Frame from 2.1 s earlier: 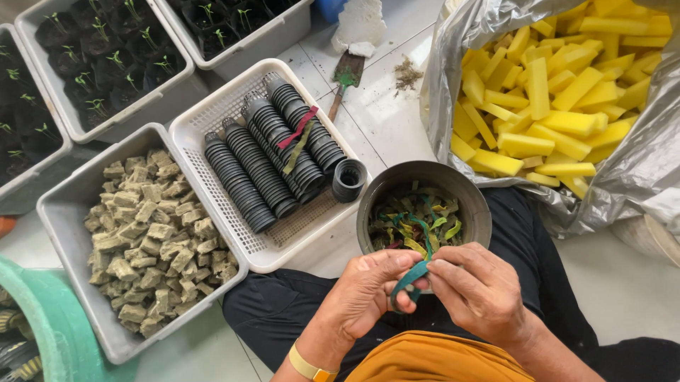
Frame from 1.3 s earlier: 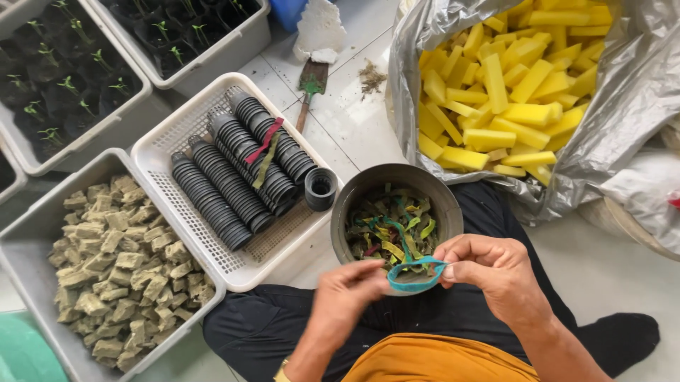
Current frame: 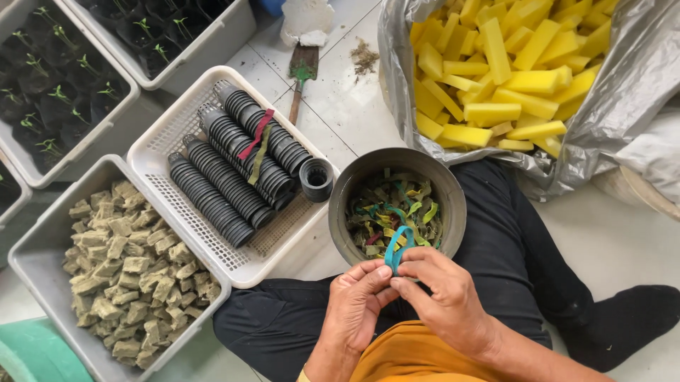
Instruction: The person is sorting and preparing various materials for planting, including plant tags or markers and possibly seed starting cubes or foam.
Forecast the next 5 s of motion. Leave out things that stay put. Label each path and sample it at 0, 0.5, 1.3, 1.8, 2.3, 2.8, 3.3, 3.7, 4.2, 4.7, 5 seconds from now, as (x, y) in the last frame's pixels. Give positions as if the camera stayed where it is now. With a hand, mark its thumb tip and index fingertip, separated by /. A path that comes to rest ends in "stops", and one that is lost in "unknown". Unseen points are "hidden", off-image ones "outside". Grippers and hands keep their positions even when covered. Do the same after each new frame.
teal fabric strip: (398, 247) (393, 261) (382, 276) (361, 256) (384, 257) (384, 280) (397, 272) (398, 278) (394, 262) (402, 270) (397, 266)
left hand: (382, 269)/(385, 264) (381, 277)/(388, 268) (364, 274)/(374, 263) (370, 281)/(369, 270) (372, 279)/(361, 251) (360, 269)/(376, 256) (376, 286)/(386, 262) (391, 276)/(397, 272) (393, 274)/(396, 258) stops
right hand: (399, 282)/(403, 268) (412, 271)/(402, 261) (453, 243)/(448, 243) (391, 270)/(384, 277) (406, 269)/(398, 263) (404, 279)/(400, 288) (418, 268)/(413, 277) (412, 287)/(397, 290) (413, 277)/(403, 279) (431, 226)/(426, 228) (414, 249)/(411, 226)

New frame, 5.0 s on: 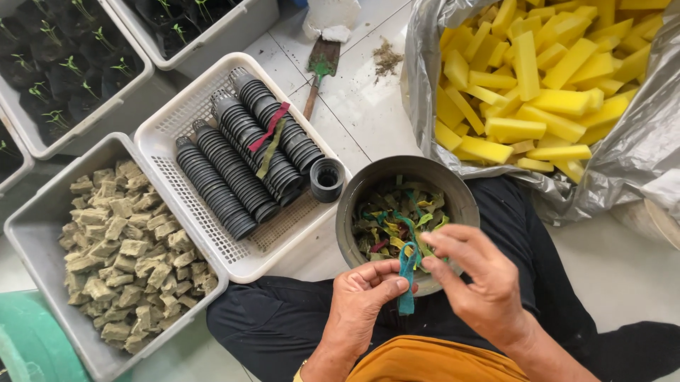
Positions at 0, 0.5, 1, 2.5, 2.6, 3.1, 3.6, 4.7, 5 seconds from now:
teal fabric strip: (407, 275) (404, 276) (406, 283) (392, 266) (391, 273) (379, 279) (391, 292) (400, 275) (380, 293)
left hand: (402, 282)/(405, 265) (400, 281)/(403, 266) (404, 293)/(403, 282) (381, 275)/(387, 271) (379, 276)/(385, 273) (364, 274)/(370, 278) (384, 293)/(391, 294) (376, 287)/(388, 280) (370, 290)/(383, 277)
right hand: (428, 261)/(428, 238) (454, 240)/(454, 225) (434, 251)/(433, 252) (433, 252)/(431, 248) (423, 266)/(423, 253) (447, 239)/(444, 238) (415, 261)/(412, 252) (452, 245)/(449, 236) (404, 282)/(402, 272)

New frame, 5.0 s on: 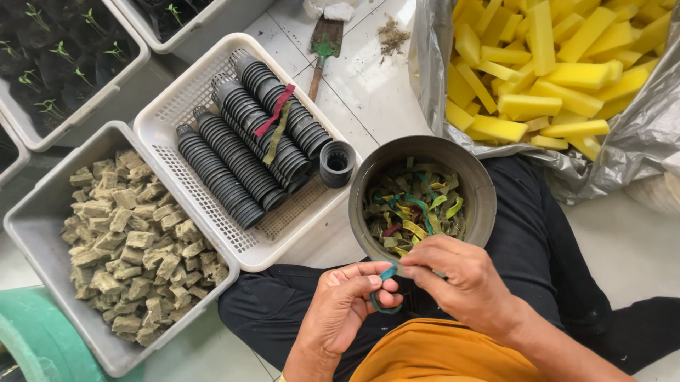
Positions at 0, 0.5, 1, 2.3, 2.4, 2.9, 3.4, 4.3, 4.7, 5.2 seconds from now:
teal fabric strip: (386, 282) (387, 286) (374, 282) (348, 257) (348, 257) (349, 254) (336, 252) (356, 279) (349, 276) (341, 264)
left hand: (375, 279)/(388, 266) (386, 274)/(393, 268) (368, 279)/(375, 274) (332, 253)/(329, 236) (330, 252)/(327, 234) (329, 251)/(321, 234) (330, 271)/(325, 252) (353, 313)/(346, 297) (335, 284)/(324, 272) (333, 267)/(311, 241)
right hand: (410, 271)/(407, 260) (402, 268)/(398, 258) (476, 231)/(467, 241) (383, 279)/(377, 265) (382, 283)/(379, 269) (392, 279)/(381, 267) (406, 269)/(400, 238) (369, 296)/(360, 284) (370, 306)/(367, 303) (370, 298)/(361, 302)

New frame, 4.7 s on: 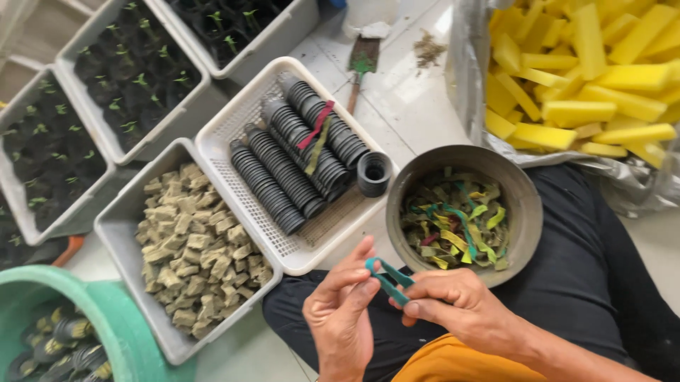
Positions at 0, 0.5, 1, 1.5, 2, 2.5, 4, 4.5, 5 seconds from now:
teal fabric strip: (387, 280) (379, 269) (380, 263) (385, 264) (390, 267) (395, 273) (284, 197) (333, 139) (329, 151)
left hand: (373, 287)/(363, 274) (371, 271)/(350, 245) (373, 269)/(353, 241) (382, 272)/(363, 244) (358, 258)/(351, 242) (364, 266)/(363, 258) (269, 184)/(275, 179) (319, 150)/(317, 148) (320, 168)/(318, 164)
right hand: (408, 311)/(405, 309) (408, 303)/(399, 307) (410, 287)/(407, 291) (411, 286)/(411, 281) (422, 287)/(424, 290) (425, 286)/(430, 283) (404, 269)/(397, 259) (424, 250)/(422, 242) (494, 207)/(493, 201)

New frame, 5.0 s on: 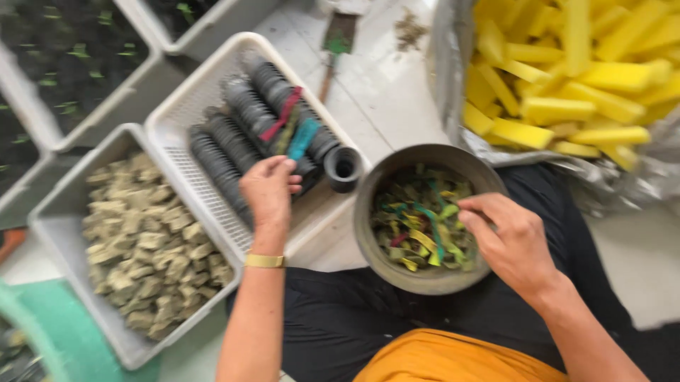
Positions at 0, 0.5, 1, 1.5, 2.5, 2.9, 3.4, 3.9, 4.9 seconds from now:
light green fabric strip: (449, 210) (449, 210) (444, 221) (429, 242) (425, 254) (445, 243) (470, 233) (404, 250) (419, 283)
thin dark teal fabric strip: (431, 219) (431, 219) (431, 219) (445, 243) (458, 223) stops
left hand: (288, 163)/(286, 158) (321, 224)/(323, 221) (390, 275)/(390, 262) (418, 252)/(423, 257) (417, 247)/(426, 234) (424, 262)/(429, 253) (396, 261)/(405, 259) (400, 251)/(407, 242) (413, 276)/(418, 252)
right hand: (469, 216)/(468, 208) (437, 262)/(427, 247) (432, 244)/(439, 237) (451, 244)/(450, 243) (456, 229)/(460, 209) (467, 222)/(461, 215) (495, 228)/(486, 212) (425, 303)/(403, 285) (419, 271)/(421, 264)

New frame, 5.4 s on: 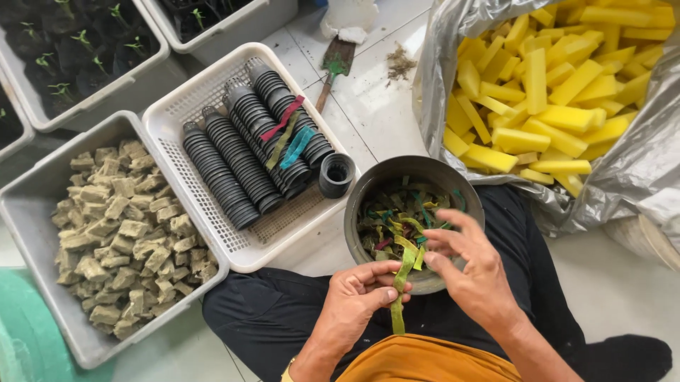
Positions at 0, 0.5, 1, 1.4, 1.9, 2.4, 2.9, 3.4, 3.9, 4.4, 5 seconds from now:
light green fabric strip: (401, 286) (365, 295) (294, 125) (278, 111) (273, 132) stops
pile of mixed fabric strips: (406, 221) (406, 221) (406, 221) (406, 221) (406, 221) (406, 221) (415, 230) (397, 238) (415, 223) (417, 232) (403, 239)
left hand: (394, 290)/(401, 265) (363, 288)/(375, 271) (283, 134)/(291, 124) (265, 115)/(273, 106) (273, 175)/(276, 164) (299, 302)/(298, 288) (302, 301)/(299, 291) (300, 304)/(297, 293) (346, 276)/(326, 255) (351, 266)/(339, 238) (355, 262)/(349, 242)
right hand: (431, 255)/(432, 233) (456, 230)/(448, 235) (425, 243)/(423, 245) (433, 237)/(431, 238) (427, 221)/(423, 212) (427, 237)/(424, 235) (391, 234)/(377, 210) (424, 246)/(396, 207) (377, 250)/(368, 222) (387, 235)/(387, 229) (448, 264)/(437, 241)

